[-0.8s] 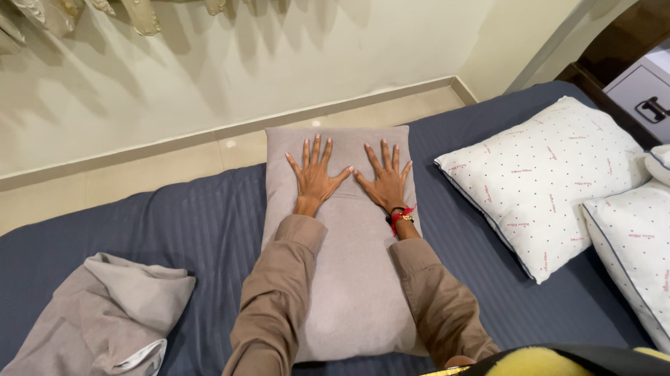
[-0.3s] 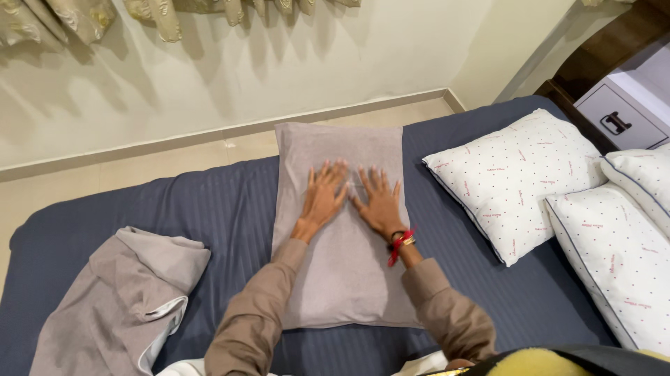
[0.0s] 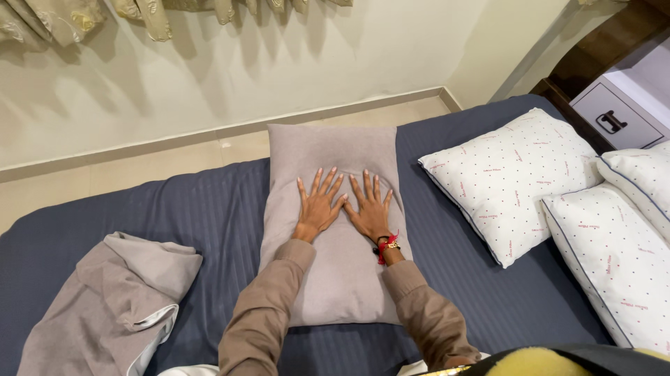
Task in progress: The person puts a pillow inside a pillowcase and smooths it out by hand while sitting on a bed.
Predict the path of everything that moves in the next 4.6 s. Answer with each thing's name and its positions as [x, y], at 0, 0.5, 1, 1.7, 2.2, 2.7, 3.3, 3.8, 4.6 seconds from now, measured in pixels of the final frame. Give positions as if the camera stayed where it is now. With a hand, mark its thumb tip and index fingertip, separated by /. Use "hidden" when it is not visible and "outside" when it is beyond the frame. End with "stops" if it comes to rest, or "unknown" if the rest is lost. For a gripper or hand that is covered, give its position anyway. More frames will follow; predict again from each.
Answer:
left hand: [345, 198]/[342, 176] [332, 230]/[310, 209] [330, 229]/[313, 203] [274, 250]/[273, 258] [270, 296]/[268, 307] [319, 267]/[308, 242] [351, 264]/[339, 231] [349, 210]/[338, 180] [345, 166]/[341, 148]
right hand: [343, 204]/[351, 177] [359, 226]/[378, 204] [350, 235]/[371, 207] [399, 254]/[407, 255] [409, 282]/[408, 283] [378, 265]/[398, 236] [351, 256]/[371, 227] [350, 207]/[365, 179] [346, 158]/[356, 138]

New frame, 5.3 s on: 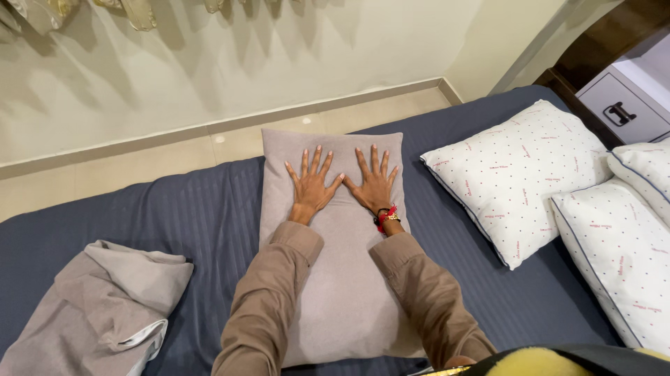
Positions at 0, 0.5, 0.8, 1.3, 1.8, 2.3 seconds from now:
pillow in taupe pillowcase: [337, 238] [337, 238] [345, 229] [349, 244] [364, 259] [369, 269]
left hand: [343, 177]/[331, 152] [296, 256]/[273, 235] [285, 266]/[270, 267] [292, 307]/[273, 300] [337, 353]/[326, 345] [318, 355]/[298, 341]
right hand: [341, 179]/[357, 150] [375, 250]/[394, 222] [400, 283]/[421, 268] [409, 308]/[427, 289] [454, 346]/[468, 328] [390, 361]/[368, 346]

